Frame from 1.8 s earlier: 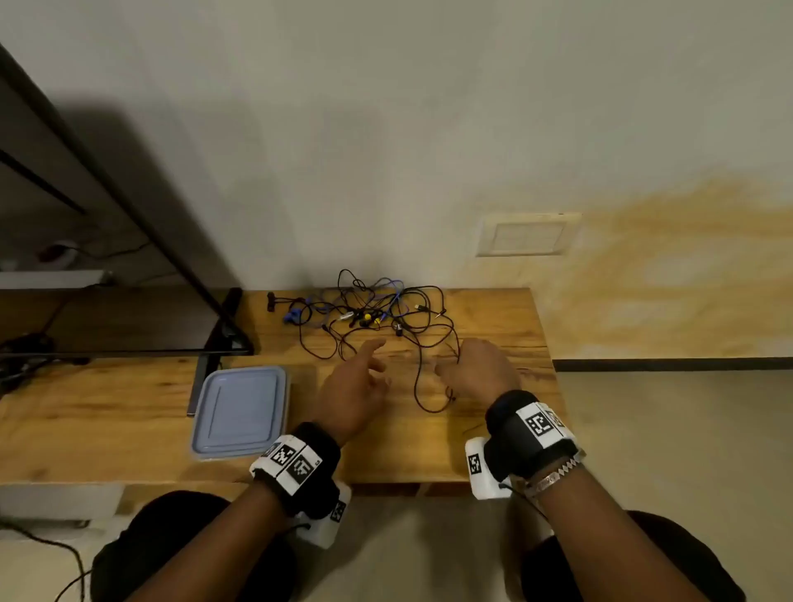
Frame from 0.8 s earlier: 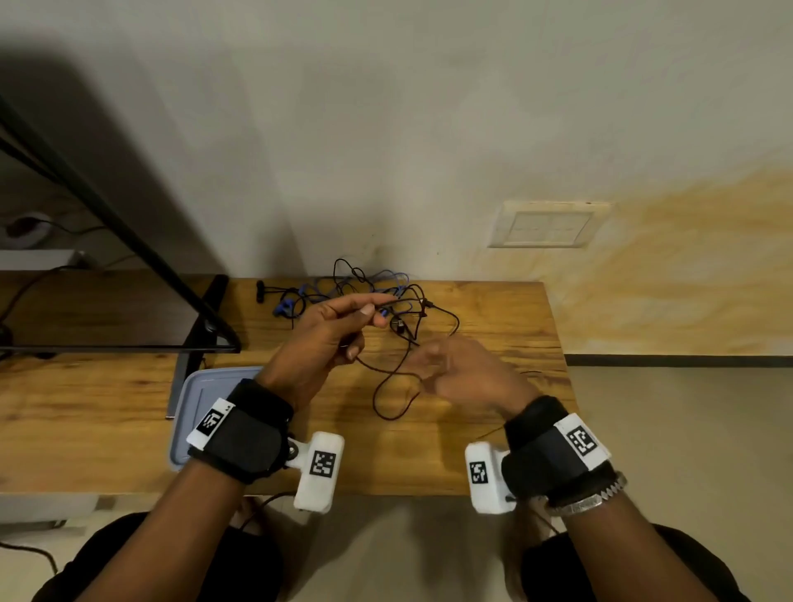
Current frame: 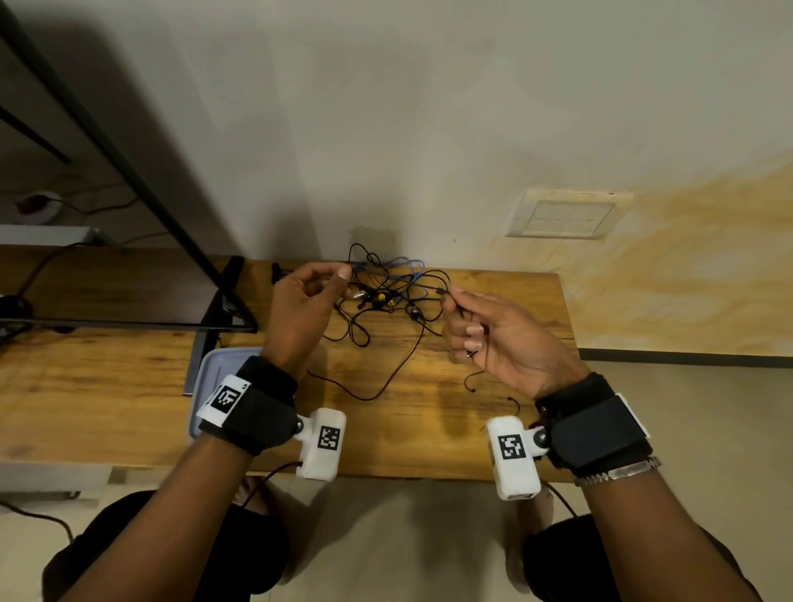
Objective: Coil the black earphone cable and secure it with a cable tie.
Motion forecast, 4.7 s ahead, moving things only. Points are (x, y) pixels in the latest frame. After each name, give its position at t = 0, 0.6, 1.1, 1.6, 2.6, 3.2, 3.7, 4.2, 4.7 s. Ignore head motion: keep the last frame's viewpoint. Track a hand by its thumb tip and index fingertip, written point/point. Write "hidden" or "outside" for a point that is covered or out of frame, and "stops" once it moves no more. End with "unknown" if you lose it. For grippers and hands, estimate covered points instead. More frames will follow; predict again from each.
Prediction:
black earphone cable with silver piece: (396, 370) (476, 320) (424, 338) (465, 316) (447, 359) (474, 297) (425, 353) (482, 286) (419, 354)
left hand: (341, 271)/(346, 267) (461, 360)/(461, 351) (404, 299)/(400, 306) (442, 329)/(439, 358) (430, 307)/(412, 332) (445, 347)/(425, 384) (401, 281)/(381, 325) (438, 330)/(407, 379) (405, 286)/(382, 345)
right hand: (451, 288)/(445, 307) (505, 270)/(503, 239) (431, 324)/(406, 343) (477, 278)/(469, 264) (438, 339)/(432, 353) (488, 275)/(480, 251) (437, 310)/(404, 351) (494, 268)/(482, 254) (432, 303)/(402, 348)

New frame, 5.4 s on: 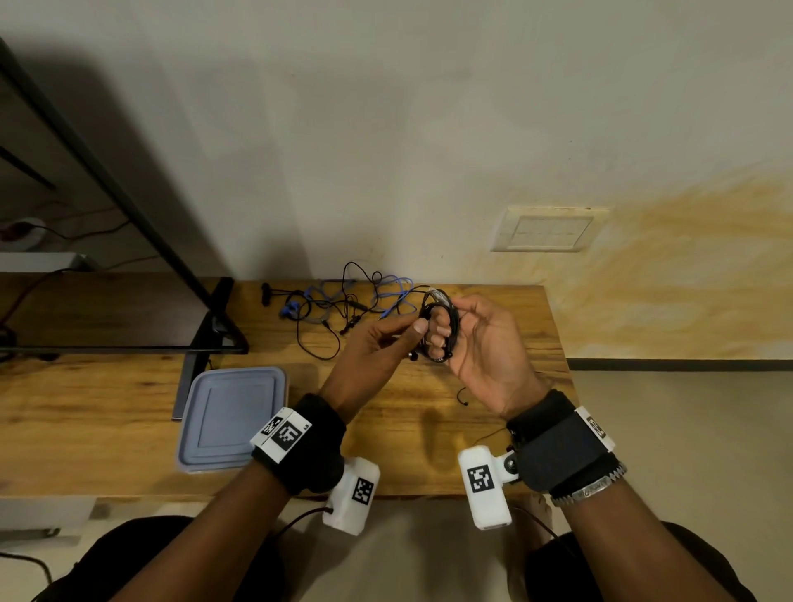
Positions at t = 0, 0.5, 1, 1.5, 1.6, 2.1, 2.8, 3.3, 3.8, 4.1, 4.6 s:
black earphone cable with silver piece: (437, 329) (417, 322) (427, 345) (461, 366) (447, 369) (410, 362) (400, 365) (413, 356) (420, 352) (425, 354) (417, 364)
thin black cable tie: (492, 433) (492, 433) (492, 433) (492, 433) (492, 433) (492, 433) (463, 403) (444, 384) (431, 376) hidden hidden
left hand: (420, 325)/(435, 317) (398, 317)/(408, 314) (411, 321)/(422, 310) (443, 350)/(451, 338) (441, 352)/(447, 341) (410, 346)/(415, 337) (401, 347)/(407, 337) (408, 341)/(415, 331) (411, 336)/(417, 325) (417, 346)/(424, 334) (415, 346)/(420, 335)
right hand: (455, 298)/(444, 321) (443, 294)/(420, 315) (442, 328)/(440, 308) (484, 356)/(474, 339) (486, 365)/(478, 341) (511, 428)/(501, 415) (491, 431)/(503, 430) (433, 394)/(449, 394) (427, 385)/(437, 381) (427, 367)/(436, 370) (427, 348)/(438, 353)

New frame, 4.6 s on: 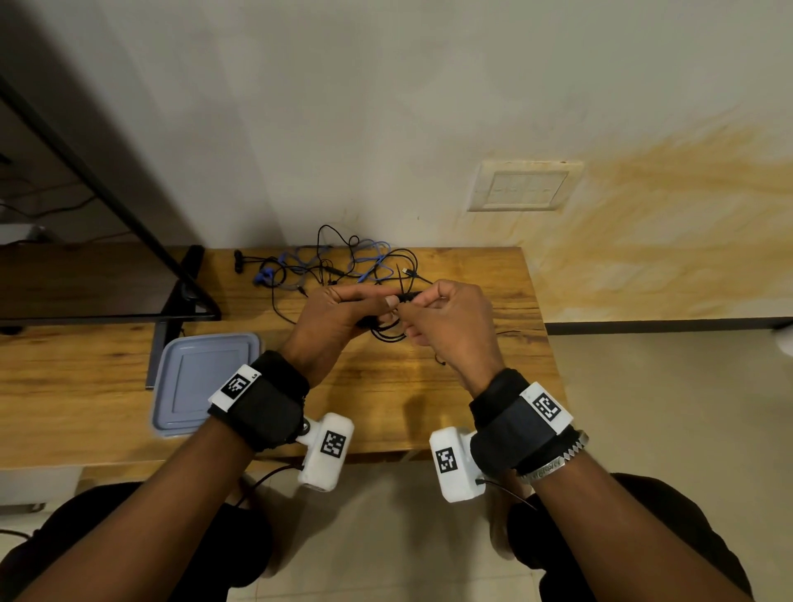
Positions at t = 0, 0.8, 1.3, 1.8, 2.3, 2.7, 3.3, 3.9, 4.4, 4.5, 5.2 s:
black earphone cable with silver piece: (392, 321) (372, 310) (382, 317) (388, 329) (388, 332) stops
thin black cable tie: hidden hidden (385, 276) (396, 288) (395, 292) (396, 298) stops
left hand: (389, 303)/(394, 293) (366, 284)/(365, 263) (380, 294)/(383, 281) (388, 305)/(393, 291) (387, 307)/(391, 294) (387, 310)/(392, 301) stops
right hand: (402, 305)/(412, 310) (381, 293)/(387, 286) (403, 280)/(407, 271) (406, 284)/(411, 269) (404, 288)/(408, 276) (402, 293)/(406, 282) (402, 297)/(404, 288) (404, 295)/(406, 287) (405, 297)/(409, 292) (405, 297)/(406, 291) (405, 293)/(401, 288)

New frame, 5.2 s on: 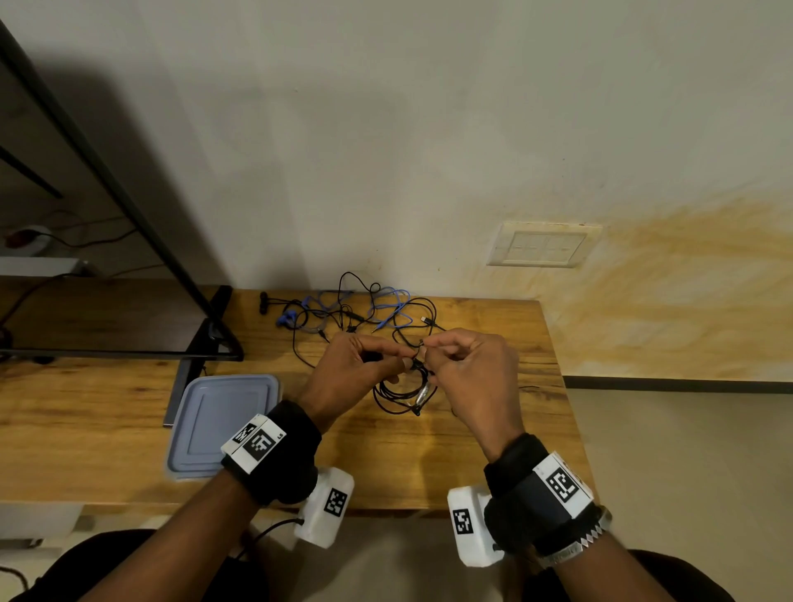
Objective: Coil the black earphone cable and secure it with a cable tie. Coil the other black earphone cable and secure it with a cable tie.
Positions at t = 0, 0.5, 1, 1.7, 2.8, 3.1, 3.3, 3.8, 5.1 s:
black earphone cable with silver piece: (403, 387) (399, 384) (400, 384) (396, 388) (396, 389) (394, 386) (392, 386) (410, 392) (356, 476)
thin black cable tie: (416, 357) (415, 356) (415, 356) (413, 360) (413, 360) (409, 360) (404, 359) (422, 354) (337, 426)
left hand: (405, 363)/(413, 355) (402, 356)/(405, 350) (401, 357)/(405, 351) (400, 362)/(407, 354) (401, 364)/(408, 356) (398, 359)/(404, 354) (397, 357)/(403, 348) (411, 363)/(418, 359) (323, 317)/(334, 323)
right hand: (425, 345)/(422, 340) (424, 347)/(423, 343) (432, 343)/(429, 340) (423, 351)/(420, 346) (425, 349)/(424, 346) (416, 355)/(412, 349) (411, 356)/(407, 348) (430, 333)/(432, 332) (357, 454)/(352, 442)

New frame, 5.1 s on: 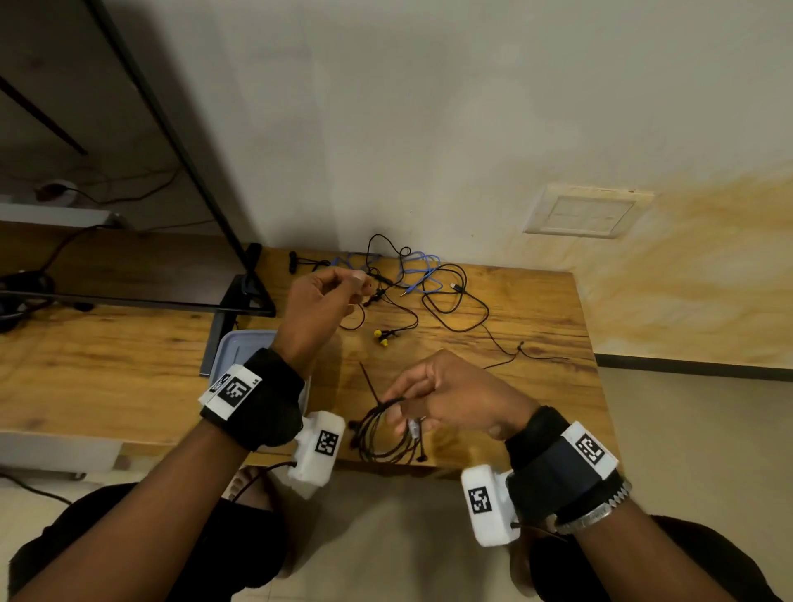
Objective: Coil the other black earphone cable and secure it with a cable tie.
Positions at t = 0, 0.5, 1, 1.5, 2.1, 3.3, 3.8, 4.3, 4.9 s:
black earphone cable with silver piece: (387, 432) (374, 400) stops
black earphone cable with blue earbuds: (387, 267) (387, 267) (424, 282) (439, 287) (430, 313) (425, 327) (446, 305) (522, 274) (433, 316)
thin black cable tie: (369, 384) (352, 371) stops
black earphones with yellow earbuds: (380, 334) (369, 331) (380, 328) (392, 332) (408, 338) stops
left hand: (358, 275)/(368, 282) (345, 270)/(357, 276) (394, 289)/(405, 299) (437, 297)/(438, 290) (388, 274)/(404, 276) (385, 285)/(394, 285) (409, 318)/(410, 325) (449, 335)/(436, 347) (402, 275)/(418, 310)
right hand: (390, 411)/(383, 399) (391, 359)/(389, 349) (476, 327)/(468, 318) (462, 277)/(458, 276) (453, 340)/(420, 345) (424, 320)/(404, 328) (459, 269)/(442, 270) (545, 238)/(542, 217) (448, 276)/(408, 293)

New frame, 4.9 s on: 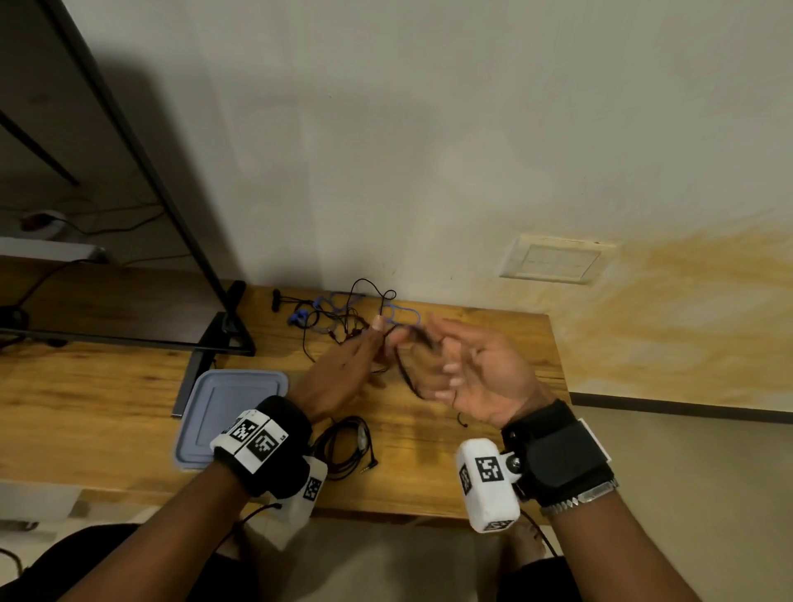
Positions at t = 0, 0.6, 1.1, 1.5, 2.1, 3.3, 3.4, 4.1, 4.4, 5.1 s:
black earphone cable with blue earbuds: (409, 360) (461, 335) (438, 345) (483, 313) (417, 366) (431, 385) (421, 381) (420, 389) (421, 371) (427, 364)
left hand: (381, 319)/(396, 352) (424, 367)/(421, 367) (387, 332)/(393, 331) (430, 381)/(430, 386) (379, 324)/(385, 331) (403, 338)/(397, 364) (398, 335)/(391, 355) (419, 358)/(433, 348) (408, 349)/(416, 347) (411, 344)/(414, 342)
right hand: (424, 321)/(385, 338) (449, 331)/(449, 337) (452, 304)/(420, 337) (502, 286)/(485, 275) (417, 319)/(407, 360) (422, 363)/(407, 370) (411, 358)/(391, 377) (422, 319)/(416, 375) (414, 335)/(423, 347) (445, 350)/(441, 347)

